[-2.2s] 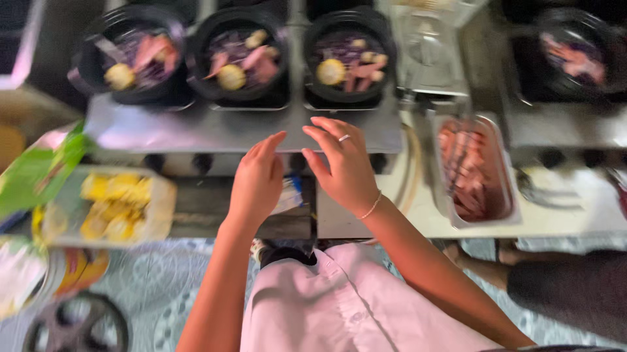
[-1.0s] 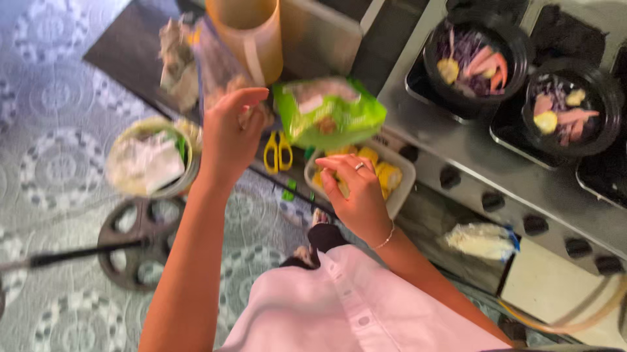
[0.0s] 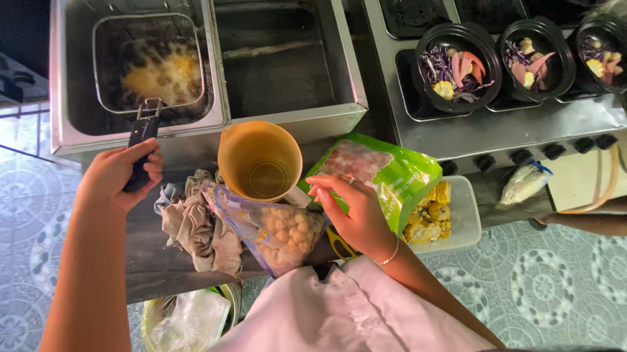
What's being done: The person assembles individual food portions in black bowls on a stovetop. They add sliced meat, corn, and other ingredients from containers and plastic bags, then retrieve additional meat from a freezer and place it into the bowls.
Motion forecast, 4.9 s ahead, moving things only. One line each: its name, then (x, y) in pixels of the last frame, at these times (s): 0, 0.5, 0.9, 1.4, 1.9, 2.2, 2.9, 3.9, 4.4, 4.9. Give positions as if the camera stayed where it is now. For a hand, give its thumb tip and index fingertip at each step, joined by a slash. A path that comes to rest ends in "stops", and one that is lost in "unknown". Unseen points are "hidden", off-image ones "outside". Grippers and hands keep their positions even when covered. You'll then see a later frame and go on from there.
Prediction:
wire fryer basket with black handle: (149, 65) (123, 59) (125, 61) (135, 63) (144, 62) (145, 61) (149, 66) stops
green plastic meat bag: (377, 176) (377, 176) (377, 176) (377, 176) (377, 176) (377, 176) (377, 176) (377, 176) (358, 177) (364, 160)
left hand: (150, 141)/(152, 149) (131, 153)/(135, 161) (129, 145)/(133, 154) (139, 142)/(142, 150) (147, 142)/(151, 151) (143, 144)/(151, 154) (294, 182)/(302, 152) (367, 205)/(377, 181) (378, 213)/(380, 170) (340, 169)/(338, 165)
right hand: (321, 190)/(312, 180) (317, 191)/(310, 180) (322, 196)/(315, 185) (324, 199)/(317, 190) (324, 197)/(317, 187) (339, 193)/(335, 181) (376, 181)/(368, 195) (379, 189)/(375, 176) (489, 170)/(481, 164) (449, 198)/(443, 190)

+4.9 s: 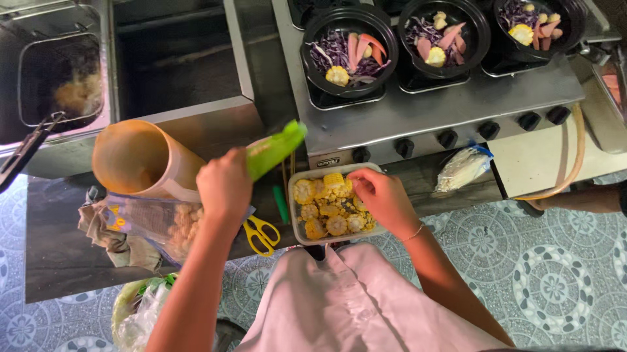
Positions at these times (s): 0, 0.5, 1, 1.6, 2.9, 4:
green plastic meat bag: (269, 152) (236, 144) (233, 144) (249, 167) hidden hidden
left hand: (241, 161)/(243, 157) (201, 131)/(202, 124) (195, 120)/(191, 114) (454, 200)/(446, 200) outside unknown
right hand: (354, 183)/(350, 176) (327, 200)/(325, 192) (324, 200)/(322, 192) (434, 235)/(437, 233) outside unknown

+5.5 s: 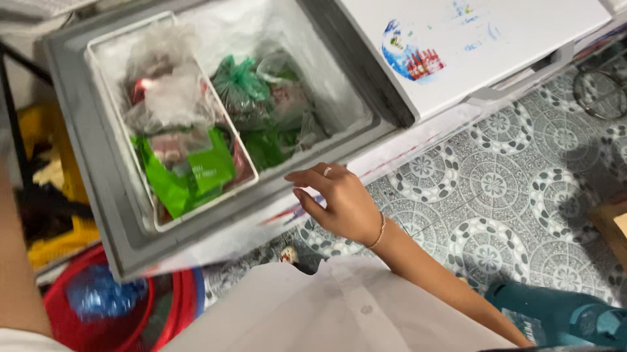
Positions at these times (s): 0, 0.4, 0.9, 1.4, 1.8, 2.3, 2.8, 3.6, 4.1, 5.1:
green plastic bag of sliced meat rolls: (184, 168) (161, 154) (148, 164) (232, 325) outside outside outside hidden hidden hidden
white chest freezer lid: (39, 10) outside (138, 50) (224, 84) (190, 127) hidden hidden hidden hidden hidden
left hand: (190, 36)/outside (233, 159)/(206, 109) (125, 161)/(138, 147) (200, 322)/(207, 297) outside outside outside unknown
right hand: (302, 193)/(293, 179) (280, 152)/(270, 136) unknown

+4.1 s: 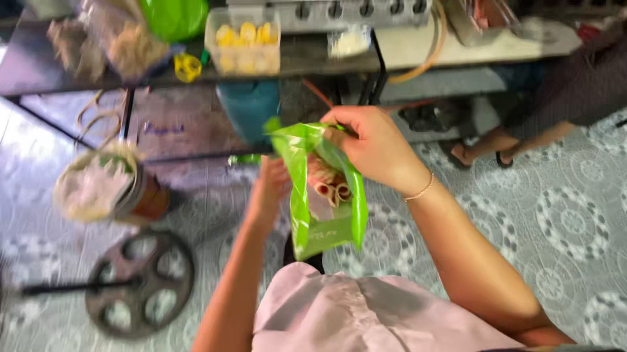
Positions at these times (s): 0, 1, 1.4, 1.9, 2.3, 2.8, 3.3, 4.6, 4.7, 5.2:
green plastic bag of sliced meat rolls: (321, 188) outside outside outside outside (221, 14) (217, 3) (249, 1) (253, 9) outside
left hand: (267, 157)/(295, 162) outside/(240, 9) (222, 2)/(235, 17) outside/(218, 10) (208, 5)/(218, 12) (186, 32)/(202, 34) (177, 21)/(197, 23) (207, 1)/(216, 11) (207, 2)/(218, 13) outside/(211, 15)
right hand: (327, 137)/(323, 135) outside outside outside outside outside outside outside stops

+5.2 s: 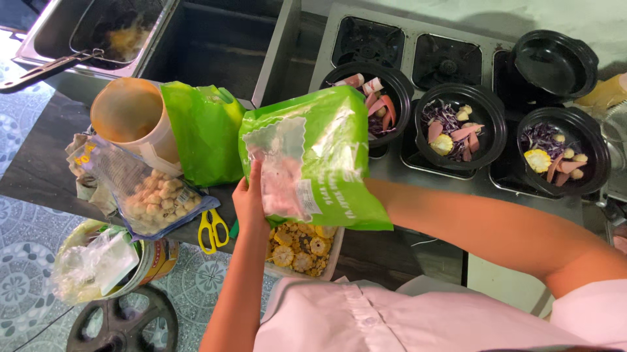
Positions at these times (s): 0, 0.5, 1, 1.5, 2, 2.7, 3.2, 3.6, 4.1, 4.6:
green plastic bag of sliced meat rolls: (312, 161) (313, 156) (270, 138) (295, 145) (351, 147) (417, 200) (439, 271) (443, 285) (417, 265) (416, 259)
small clump of sliced meat rolls: hidden hidden (407, 43) (352, 87) (359, 88) (371, 90) stops
left hand: (255, 164)/(265, 173) (251, 159)/(264, 163) (228, 178)/(243, 165) (238, 174)/(259, 168) (307, 149)/(317, 148) (369, 193)/(382, 193) (428, 227)/(411, 215) (423, 241)/(409, 239) (406, 215)/(400, 217) (402, 217)/(399, 218)
right hand: (315, 197)/(313, 192) (310, 182)/(308, 180) (418, 45)/(403, 56) (351, 88)/(349, 73) (399, 178)/(393, 163) (471, 230)/(449, 221) (409, 269)/(405, 260) (407, 276)/(402, 270) (381, 281)/(377, 262) (392, 276)/(382, 258)

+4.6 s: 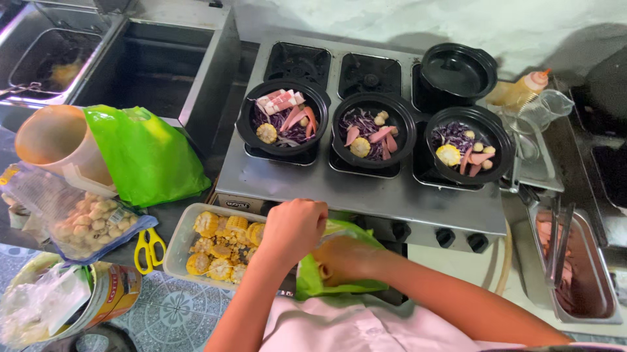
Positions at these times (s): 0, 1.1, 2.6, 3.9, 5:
green plastic bag of sliced meat rolls: (338, 259) (316, 239) stops
large bunch of sliced meat rolls: hidden (401, 132) (397, 130) (407, 131) (387, 150)
left hand: (319, 219)/(319, 220) (384, 145)/(379, 140) (388, 141)/(381, 134) (370, 132)/(365, 140) (345, 161)/(342, 164)
right hand: (326, 281)/(318, 265) (415, 126)/(409, 118) (400, 125)/(406, 115) (420, 128)/(416, 115) (401, 149)/(392, 135)

